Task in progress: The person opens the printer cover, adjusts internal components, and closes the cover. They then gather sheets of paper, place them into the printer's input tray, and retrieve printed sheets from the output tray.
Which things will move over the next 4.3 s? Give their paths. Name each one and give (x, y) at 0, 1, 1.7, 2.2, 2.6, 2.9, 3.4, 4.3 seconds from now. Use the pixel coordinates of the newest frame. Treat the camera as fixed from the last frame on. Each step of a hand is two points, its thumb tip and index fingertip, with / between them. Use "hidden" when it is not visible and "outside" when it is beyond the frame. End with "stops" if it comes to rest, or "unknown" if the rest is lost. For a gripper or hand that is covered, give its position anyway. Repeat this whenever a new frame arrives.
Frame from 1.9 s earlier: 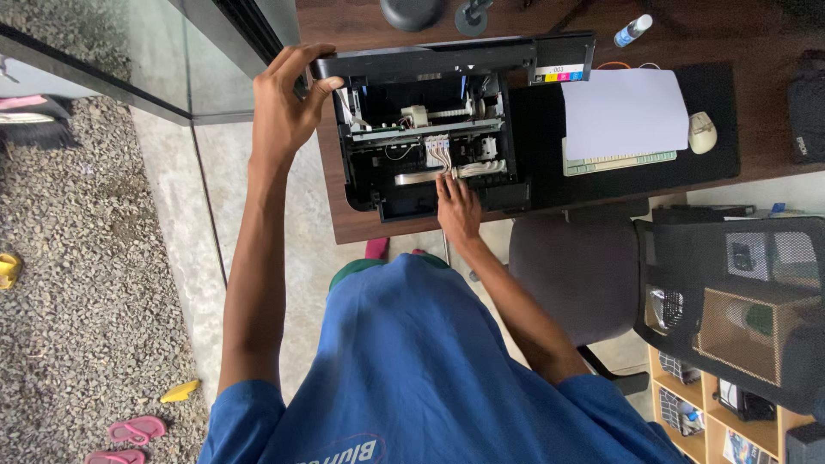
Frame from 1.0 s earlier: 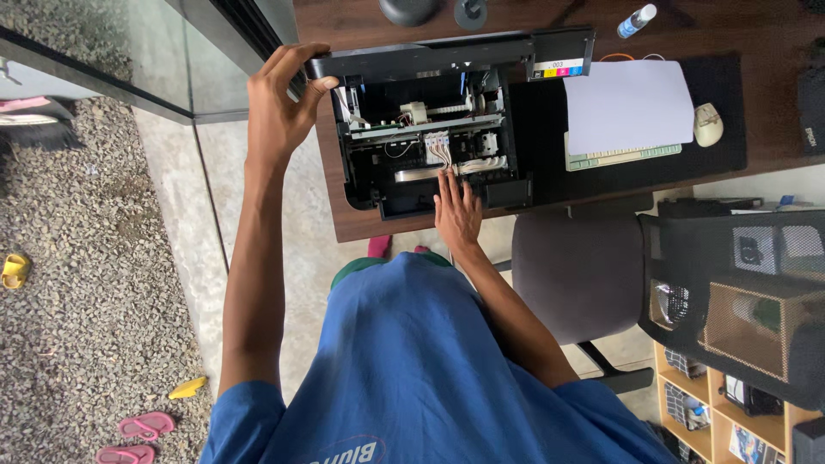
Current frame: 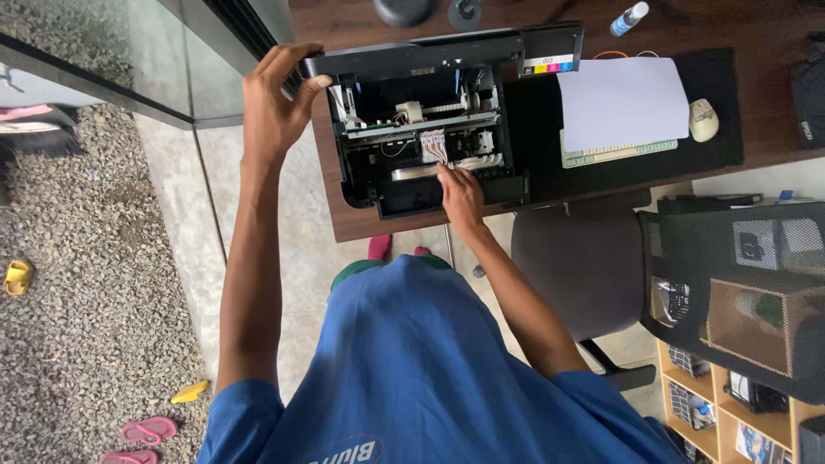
print head carriage with ink tubes: (433, 146) (434, 149) (434, 149) (435, 148) (434, 150) (433, 146) (445, 143) (480, 139)
right hand: (441, 178)/(439, 164) (436, 168)/(438, 162) (437, 167)/(439, 170) (435, 171)/(438, 172) (425, 180)/(452, 164) (417, 149)/(449, 137) (431, 147)/(460, 137) (493, 142)/(495, 141)

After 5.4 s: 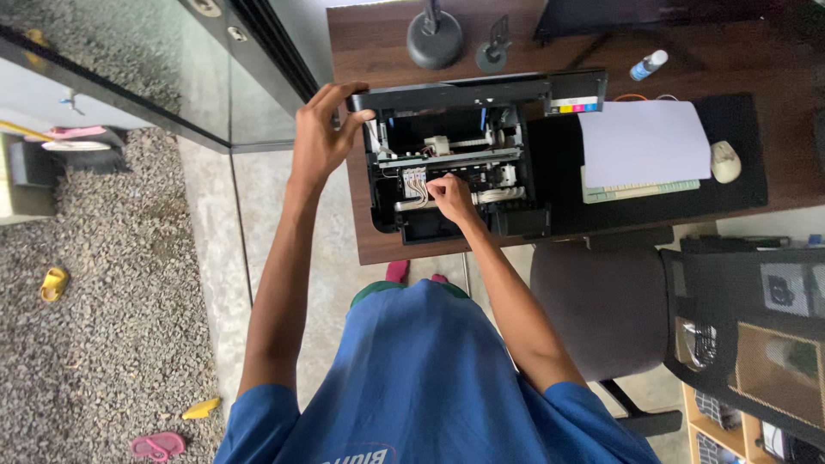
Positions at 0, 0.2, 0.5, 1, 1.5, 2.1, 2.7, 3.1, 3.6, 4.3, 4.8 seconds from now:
print head carriage with ink tubes: (415, 182) (409, 183) (410, 181) (409, 182) (459, 175) (506, 170) stops
left hand: (377, 111)/(364, 84) (378, 111)/(366, 84) (379, 113)/(368, 88) (375, 110)/(366, 84) (376, 109)/(360, 85) (376, 111)/(363, 87) (379, 110)/(368, 83) (383, 122)/(371, 94) (385, 120)/(375, 93) (383, 121)/(370, 93) (389, 126)/(378, 97)
right hand: (431, 187)/(430, 186) (426, 187)/(424, 186) (409, 204)/(402, 190) (403, 203)/(390, 185) (439, 193)/(439, 178) (491, 192)/(485, 173) (482, 192)/(485, 173) (411, 161)/(413, 153) (400, 158)/(402, 155) (413, 174)/(415, 162) (500, 233)/(498, 226)

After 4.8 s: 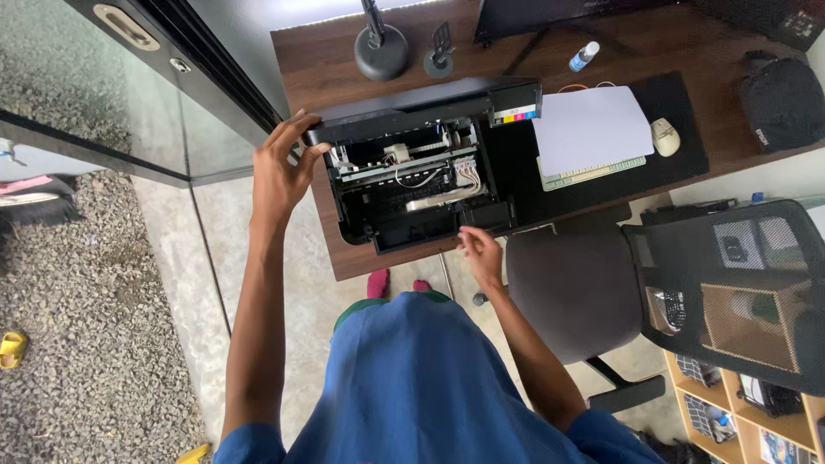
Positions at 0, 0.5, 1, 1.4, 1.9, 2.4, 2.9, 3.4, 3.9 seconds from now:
black printer cover (scanner lid): (419, 111) (407, 133) (409, 160) (404, 165) (402, 160) (404, 166) (400, 166) (401, 163) (409, 167)
left hand: (332, 146)/(317, 119) (333, 187)/(298, 162) (346, 239)/(321, 210) (347, 253)/(324, 228) (346, 242)/(325, 217) (357, 245)/(331, 219) (346, 224)/(324, 211) (346, 220)/(333, 207) (359, 239)/(364, 243)
right hand: (464, 235)/(461, 228) (530, 148)/(534, 132) (504, 190)/(512, 175) (497, 200)/(504, 187) (495, 207)/(505, 185) (496, 205)/(499, 193) (495, 198)/(509, 188) (474, 204)/(503, 188) (514, 203)/(518, 190)

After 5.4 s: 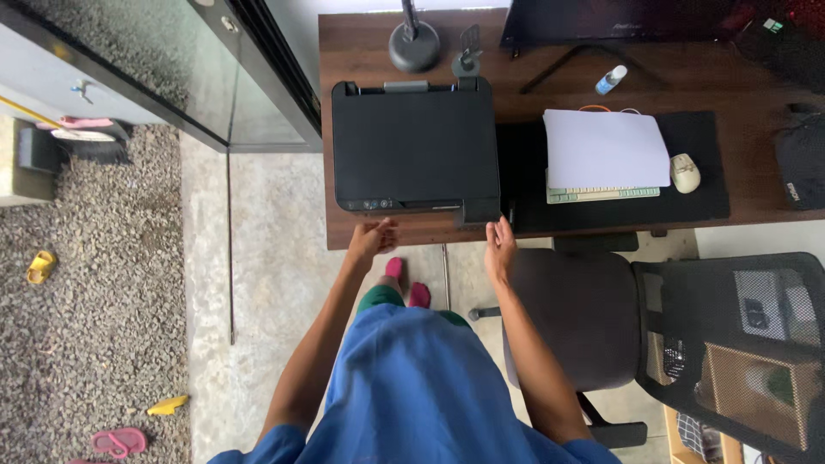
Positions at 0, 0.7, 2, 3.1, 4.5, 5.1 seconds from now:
gray printer paper support: (406, 86) (406, 86) (421, 91) (407, 82) (439, 55) (439, 55)
left hand: (386, 218)/(394, 226) (465, 169)/(459, 160) (421, 81)/(422, 81) (395, 58)/(402, 59) (565, 147)/(553, 150) (578, 160)/(568, 159)
right hand: (489, 222)/(501, 212) (516, 223)/(513, 221) (504, 194)/(511, 191) (497, 200)/(504, 198) (598, 197)/(607, 182) (590, 192)/(610, 177)

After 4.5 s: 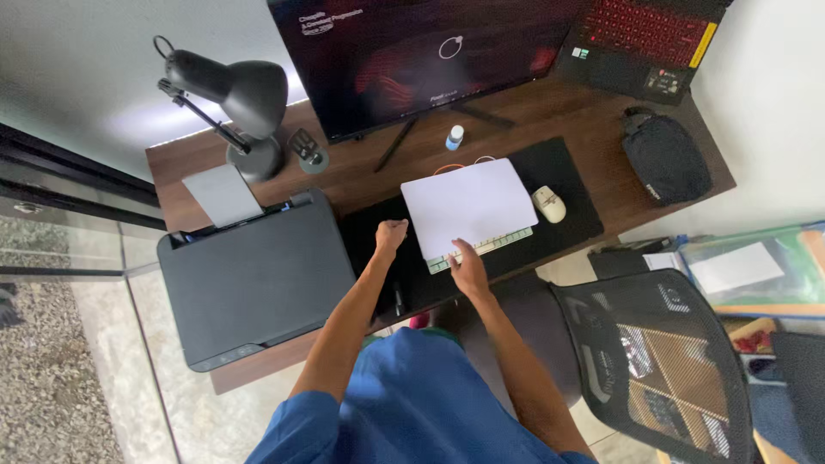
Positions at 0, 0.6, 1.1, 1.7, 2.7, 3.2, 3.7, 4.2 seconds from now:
white paper sheets: (469, 209) (467, 211) (465, 212) (464, 213) (466, 216) (477, 223) (480, 220) (482, 214)
left hand: (408, 216)/(402, 219) (426, 224)/(419, 223) (425, 229)/(419, 228) (424, 241)/(424, 237) (423, 245)/(430, 242) (428, 251)/(422, 250) (426, 262)/(419, 263) (424, 261)/(417, 264)
right hand: (450, 256)/(454, 240) (435, 258)/(449, 238) (430, 251)/(432, 249) (436, 252)/(436, 244) (441, 254)/(440, 249) (458, 243)/(458, 240) (480, 242)/(485, 232) (475, 237)/(484, 229)

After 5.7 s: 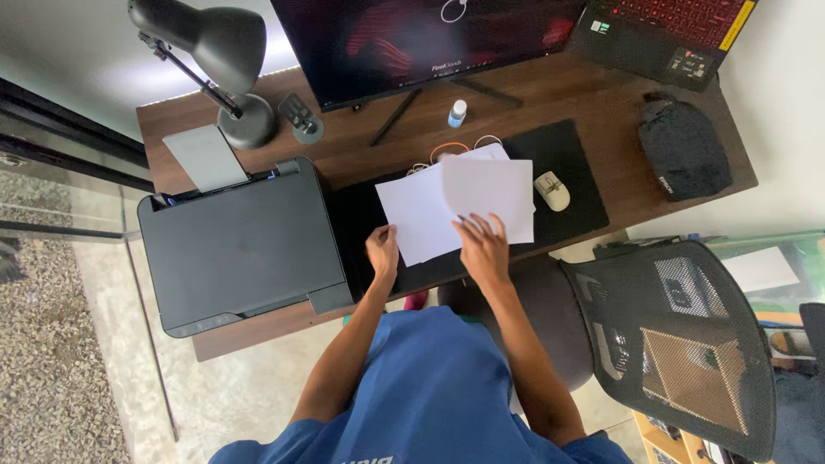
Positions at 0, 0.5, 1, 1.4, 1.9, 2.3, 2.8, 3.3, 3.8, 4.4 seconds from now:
white paper sheets: (472, 204) (472, 204) (471, 200) (487, 195) (474, 202) (470, 203) (471, 202) (449, 232) (465, 242) (373, 166)
left hand: (393, 227)/(391, 227) (422, 219)/(423, 226) (408, 233)/(400, 234) (419, 235)/(410, 240) (416, 230)/(412, 236) (428, 221)/(431, 227) (403, 222)/(418, 232) (425, 223)/(426, 221) (434, 238)/(434, 214) (322, 200)/(311, 192)
right hand: (466, 234)/(457, 223) (438, 241)/(441, 233) (489, 217)/(491, 200) (504, 217)/(497, 204) (471, 233)/(463, 216) (450, 244)/(444, 220) (472, 226)/(472, 209) (485, 294)/(465, 281) (527, 244)/(503, 240) (411, 189)/(421, 164)

